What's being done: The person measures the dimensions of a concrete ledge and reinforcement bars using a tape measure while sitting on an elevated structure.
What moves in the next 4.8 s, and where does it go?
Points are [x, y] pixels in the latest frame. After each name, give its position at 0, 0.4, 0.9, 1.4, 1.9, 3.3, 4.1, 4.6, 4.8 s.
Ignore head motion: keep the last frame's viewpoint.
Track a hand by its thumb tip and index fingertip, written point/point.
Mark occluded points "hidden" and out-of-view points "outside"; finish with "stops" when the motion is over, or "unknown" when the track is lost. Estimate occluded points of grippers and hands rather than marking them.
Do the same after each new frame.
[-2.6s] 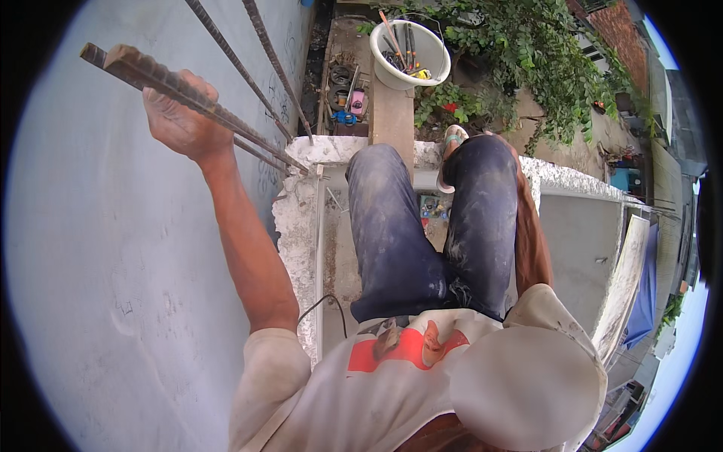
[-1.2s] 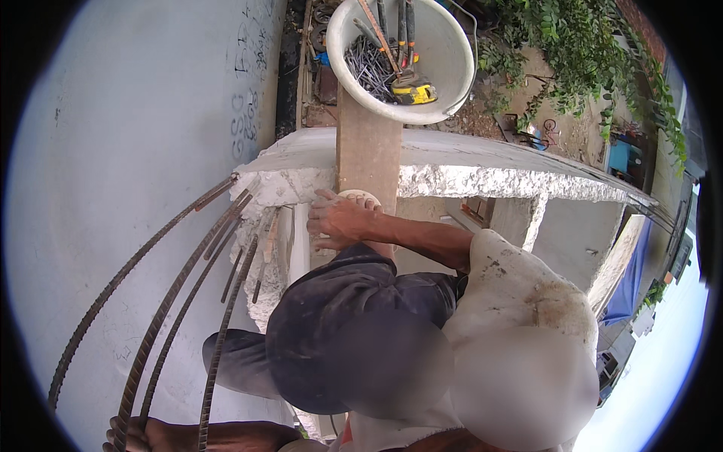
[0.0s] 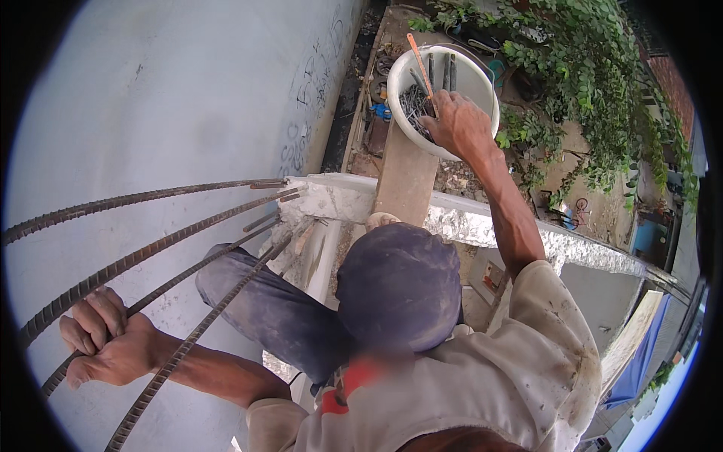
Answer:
yellow and black tape measure: hidden hidden hidden [450, 104] [408, 194] [319, 291] [313, 258] [310, 269] [310, 278]
left hand: [66, 382]/[96, 344] [81, 379]/[106, 332] [78, 375]/[105, 329] [75, 383]/[99, 336] [217, 334]/[210, 328] [334, 281]/[317, 263] [314, 216]/[299, 222] [310, 228]/[296, 237] [308, 233]/[296, 243]
right hand: [430, 123]/[442, 107] [444, 138]/[455, 118] [442, 126]/[453, 112] [442, 114]/[472, 97] [427, 191]/[400, 175] [334, 239]/[336, 244] [332, 197]/[333, 182] [333, 188]/[335, 189] [342, 176]/[345, 175]

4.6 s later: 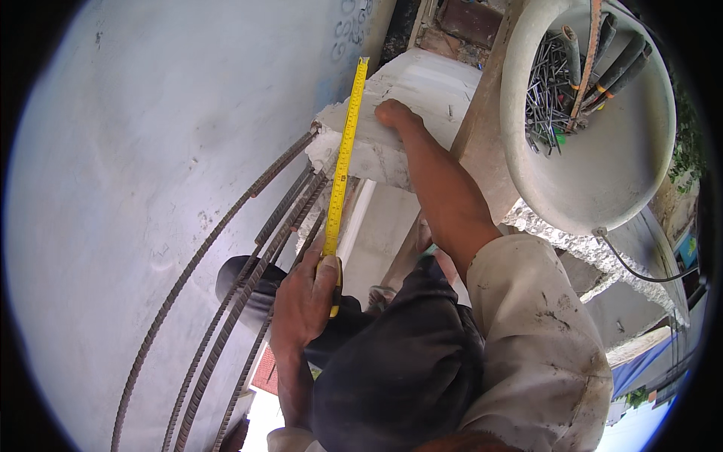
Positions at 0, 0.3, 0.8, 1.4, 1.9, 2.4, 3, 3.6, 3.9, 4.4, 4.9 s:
yellow and black tape measure: [333, 287] [330, 299] [348, 253] [296, 317] [285, 256] [258, 227] [260, 243] [272, 271] [267, 275] [269, 279] [262, 270]
left hand: [329, 260]/[318, 241] [327, 268]/[317, 250] [347, 221]/[332, 211] [316, 311]/[294, 285] [297, 234]/[279, 247] [279, 195]/[267, 222] [281, 219]/[258, 243] [291, 247]/[269, 267] [286, 244]/[269, 266] [286, 247]/[272, 262] [294, 242]/[273, 249]
right hand: [382, 113]/[386, 110] [394, 99]/[399, 94] [360, 153]/[384, 126] [389, 101]/[399, 92] [363, 113]/[365, 105] [369, 114]/[368, 110] [369, 120]/[369, 112] [373, 129]/[367, 124] [377, 132]/[363, 124] [372, 130]/[368, 127] [374, 131]/[370, 125]

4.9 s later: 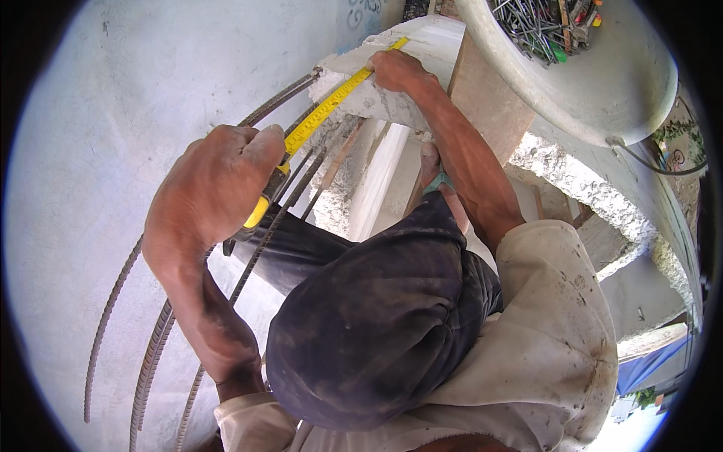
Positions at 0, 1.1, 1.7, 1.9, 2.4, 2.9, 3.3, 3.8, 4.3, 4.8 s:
yellow and black tape measure: [260, 203] [268, 217] [267, 213] [267, 213] [274, 241] [295, 322] [334, 328] [345, 303] [348, 287] [339, 283]
left hand: [275, 151]/[261, 168] [285, 166]/[271, 179] [283, 155]/[272, 169] [285, 156]/[274, 166] [272, 188]/[270, 183] [283, 311]/[299, 283] [336, 313]/[346, 295] [342, 303]/[348, 269] [342, 290]/[352, 265] [338, 316]/[342, 288]
right hand: [380, 74]/[377, 70] [381, 75]/[380, 69] [381, 75]/[380, 68] [381, 75]/[379, 68] [380, 60]/[367, 51] [385, 40]/[373, 20] [389, 93]/[365, 77] [442, 46]/[427, 26] [437, 48]/[424, 31] [444, 51]/[435, 37]

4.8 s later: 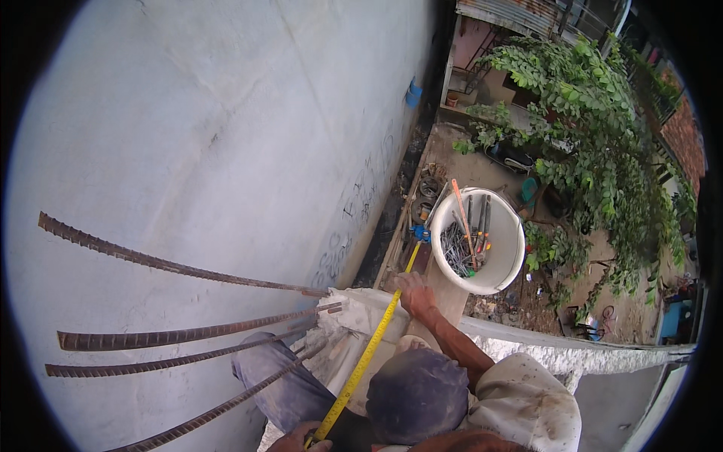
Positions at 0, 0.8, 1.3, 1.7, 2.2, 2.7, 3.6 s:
yellow and black tape measure: [313, 443] [267, 448] [328, 334] [335, 313] [331, 319] stops
left hand: [331, 446]/[327, 434] [296, 436]/[272, 412] [348, 329]/[324, 341] [357, 289]/[331, 300] [355, 296]/[329, 311] [353, 298]/[326, 314] [349, 299]/[327, 317]
right hand: [402, 290]/[398, 281] [364, 305]/[359, 292] [393, 312]/[394, 304] stops

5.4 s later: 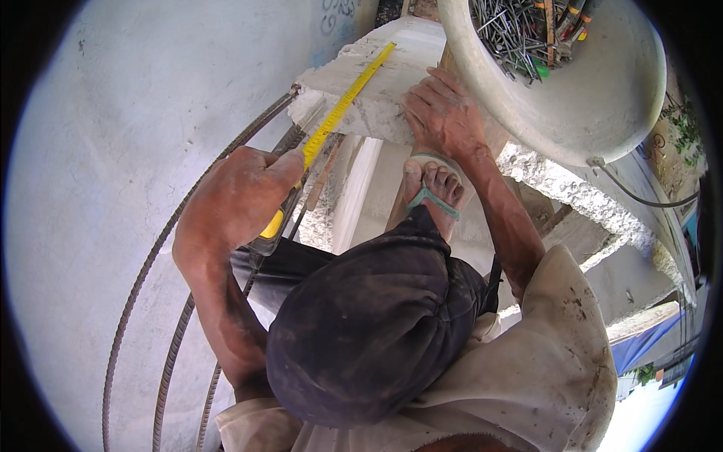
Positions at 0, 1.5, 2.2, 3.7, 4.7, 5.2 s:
yellow and black tape measure: [272, 219] [282, 207] [291, 228] [292, 231] [296, 246] [281, 338]
left hand: [296, 161]/[282, 195] [305, 148]/[274, 167] [321, 158]/[285, 191] [313, 162]/[289, 193] [310, 192]/[287, 211] [289, 327]/[289, 303]

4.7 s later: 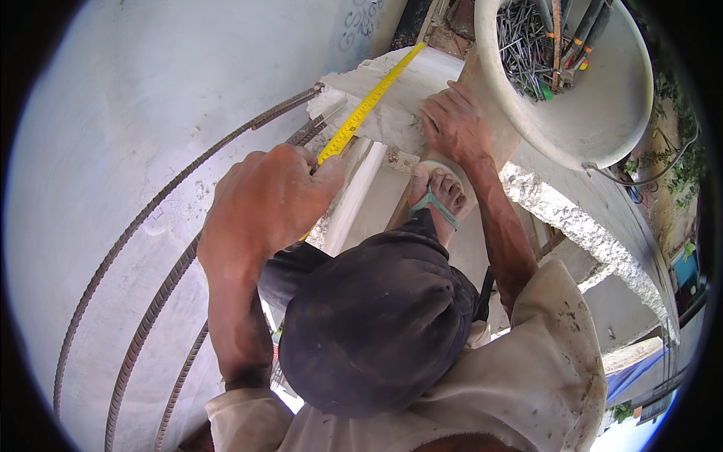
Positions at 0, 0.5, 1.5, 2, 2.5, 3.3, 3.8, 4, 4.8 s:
yellow and black tape measure: [305, 220] [268, 322] [279, 346] [331, 273] [375, 196] [466, 120] hidden hidden hidden
left hand: [330, 167]/[300, 187] [282, 309]/[282, 287] [294, 345]/[273, 317] [344, 284]/[291, 248] [399, 224]/[331, 166] [157, 376]/[118, 323] [134, 339]/[132, 322] [142, 333]/[145, 318] [190, 341]/[140, 292]
right hand: [428, 116]/[426, 107] [423, 84]/[422, 46] [358, 174]/[340, 169] [372, 207]/[350, 164] [376, 168]/[351, 157] [463, 140]/[473, 94] [147, 290]/[109, 165] [169, 310]/[94, 222] [152, 212]/[92, 195]

